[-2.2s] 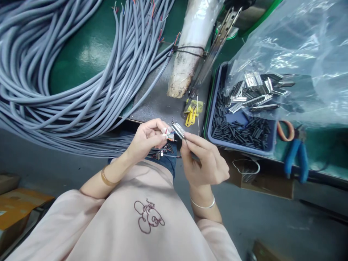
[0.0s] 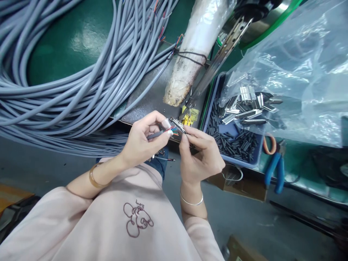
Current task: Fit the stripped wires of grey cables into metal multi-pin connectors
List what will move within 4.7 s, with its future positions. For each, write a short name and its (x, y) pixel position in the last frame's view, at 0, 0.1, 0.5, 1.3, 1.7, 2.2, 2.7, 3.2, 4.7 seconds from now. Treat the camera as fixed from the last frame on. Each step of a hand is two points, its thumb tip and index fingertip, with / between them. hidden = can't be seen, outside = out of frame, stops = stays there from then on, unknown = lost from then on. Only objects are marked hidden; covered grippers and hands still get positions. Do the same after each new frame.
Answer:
grey cable with stripped coloured wires: (156, 135) (155, 136) (159, 129) (162, 122) (161, 123) (162, 120) (161, 124) (163, 124) (165, 121)
metal multi-pin connector: (177, 126) (177, 126) (178, 124) (181, 121) (179, 123) (181, 121) (178, 123) (178, 122) (183, 121)
left hand: (174, 136)/(167, 131) (173, 139)/(167, 130) (179, 130)/(167, 129) (177, 125)/(168, 124) (177, 125)/(167, 125) (177, 124)/(168, 123) (176, 129)/(167, 126) (178, 127)/(168, 126) (178, 128)/(170, 124)

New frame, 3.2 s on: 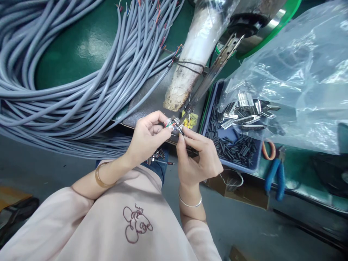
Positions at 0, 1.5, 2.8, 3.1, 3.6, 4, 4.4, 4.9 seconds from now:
grey cable with stripped coloured wires: (163, 128) (165, 125) (164, 126) (158, 131) (145, 145) (141, 177) (148, 185) (139, 146)
metal multi-pin connector: (177, 126) (183, 126) (181, 127) (173, 135) (169, 137) stops
thin silver solder wire: hidden hidden hidden hidden (187, 122) (197, 114) (206, 107) (216, 100)
left hand: (177, 131)/(168, 130) (178, 132)/(170, 128) (175, 133)/(166, 132) (169, 136)/(161, 135) (158, 151)/(148, 149) (162, 189)/(153, 185) (162, 204)/(148, 189) (148, 150)/(140, 145)
right hand: (179, 136)/(180, 140) (182, 137)/(184, 140) (186, 135)/(184, 139) (176, 141)/(175, 144) (185, 141)/(185, 146) unknown

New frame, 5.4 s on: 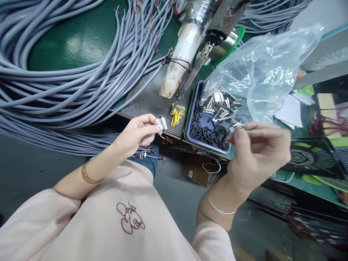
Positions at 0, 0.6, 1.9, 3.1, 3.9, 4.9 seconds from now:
grey cable with stripped coloured wires: (156, 125) (157, 126) (159, 114) stops
metal multi-pin connector: (236, 128) (194, 127) (174, 114) (172, 117) (170, 114) (172, 112)
left hand: (164, 131)/(154, 128) (171, 130)/(160, 128) (172, 116)/(161, 115) (169, 119)/(161, 117) (172, 116)/(160, 117) (170, 115)/(161, 114)
right hand: (228, 128)/(234, 137) (196, 130)/(198, 137) (172, 124)/(175, 127) (170, 125)/(172, 129) (171, 122)/(173, 126) (171, 120)/(173, 123)

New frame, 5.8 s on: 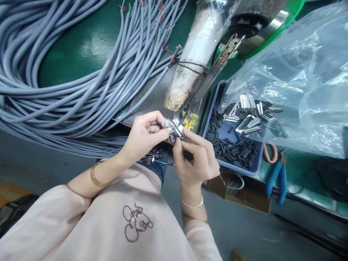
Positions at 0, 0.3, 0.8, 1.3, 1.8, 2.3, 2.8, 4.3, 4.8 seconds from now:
grey cable with stripped coloured wires: (161, 128) (161, 137) (153, 146) (151, 146) (144, 164) (149, 170) (148, 165) (156, 145) (159, 133)
metal multi-pin connector: (177, 128) (179, 138) (170, 147) (169, 151) (164, 177) (173, 161) (171, 155) (174, 138) (177, 129)
left hand: (174, 133)/(164, 130) (173, 142)/(164, 139) (168, 154)/(158, 144) (163, 154)/(158, 142) (160, 178)/(154, 163) (161, 180)/(154, 170) (156, 170)/(152, 162) (175, 151)/(160, 145) (176, 133)/(161, 131)
right hand: (176, 138)/(177, 146) (195, 152)/(194, 150) (175, 154)/(177, 161) (174, 153)/(176, 159) (173, 169)/(183, 174) (177, 169)/(179, 179) (171, 164)/(175, 171) (177, 149)/(178, 153) (180, 142)/(180, 148)

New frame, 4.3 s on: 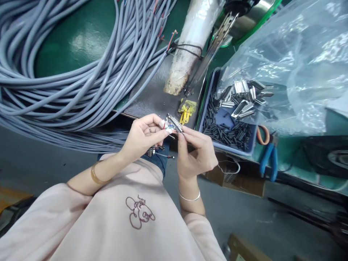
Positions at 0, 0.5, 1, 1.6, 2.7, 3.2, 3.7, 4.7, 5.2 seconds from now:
grey cable with stripped coloured wires: (158, 130) (160, 119) (159, 116) (158, 120) (159, 122) (156, 121) (154, 130) (161, 127) (158, 125)
metal multi-pin connector: (175, 123) (177, 114) (177, 110) (177, 112) (179, 113) (173, 120) (173, 123) (173, 123) (174, 116)
left hand: (177, 134)/(162, 130) (177, 117)/(162, 117) (178, 112)/(163, 113) (179, 116)/(163, 116) (174, 121)/(164, 120) (164, 124)/(159, 122) (161, 136)/(158, 132) (179, 133)/(167, 131) (177, 125)/(163, 125)
right hand: (178, 133)/(179, 136) (181, 126)/(181, 132) (180, 122)/(181, 126) (180, 124)/(182, 129) (179, 132)/(185, 132) (177, 128)/(178, 133) (178, 132)/(180, 137) (173, 134)/(174, 139) (178, 128)/(180, 131)

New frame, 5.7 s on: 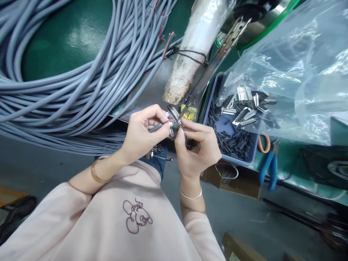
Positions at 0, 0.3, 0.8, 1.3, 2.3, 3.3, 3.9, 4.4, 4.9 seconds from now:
grey cable with stripped coloured wires: (156, 128) (156, 127) (155, 128) (156, 127) (152, 153) (160, 124) (158, 124) (155, 130) (153, 130)
metal multi-pin connector: (175, 117) (175, 117) (174, 118) (176, 115) (176, 147) (177, 118) (177, 117) (176, 120) (172, 122)
left hand: (177, 126)/(164, 126) (177, 127)/(165, 126) (176, 127)/(163, 125) (173, 124)/(164, 125) (167, 155)/(164, 157) (173, 127)/(166, 126) (173, 126)/(167, 125) (171, 130)/(167, 131) (169, 126)/(161, 128)
right hand: (179, 129)/(179, 136) (177, 130)/(178, 137) (178, 130)/(178, 135) (177, 127)/(178, 132) (180, 139)/(184, 146) (180, 130)/(181, 135) (177, 130)/(178, 135) (180, 131)/(180, 139) (175, 132)/(174, 142)

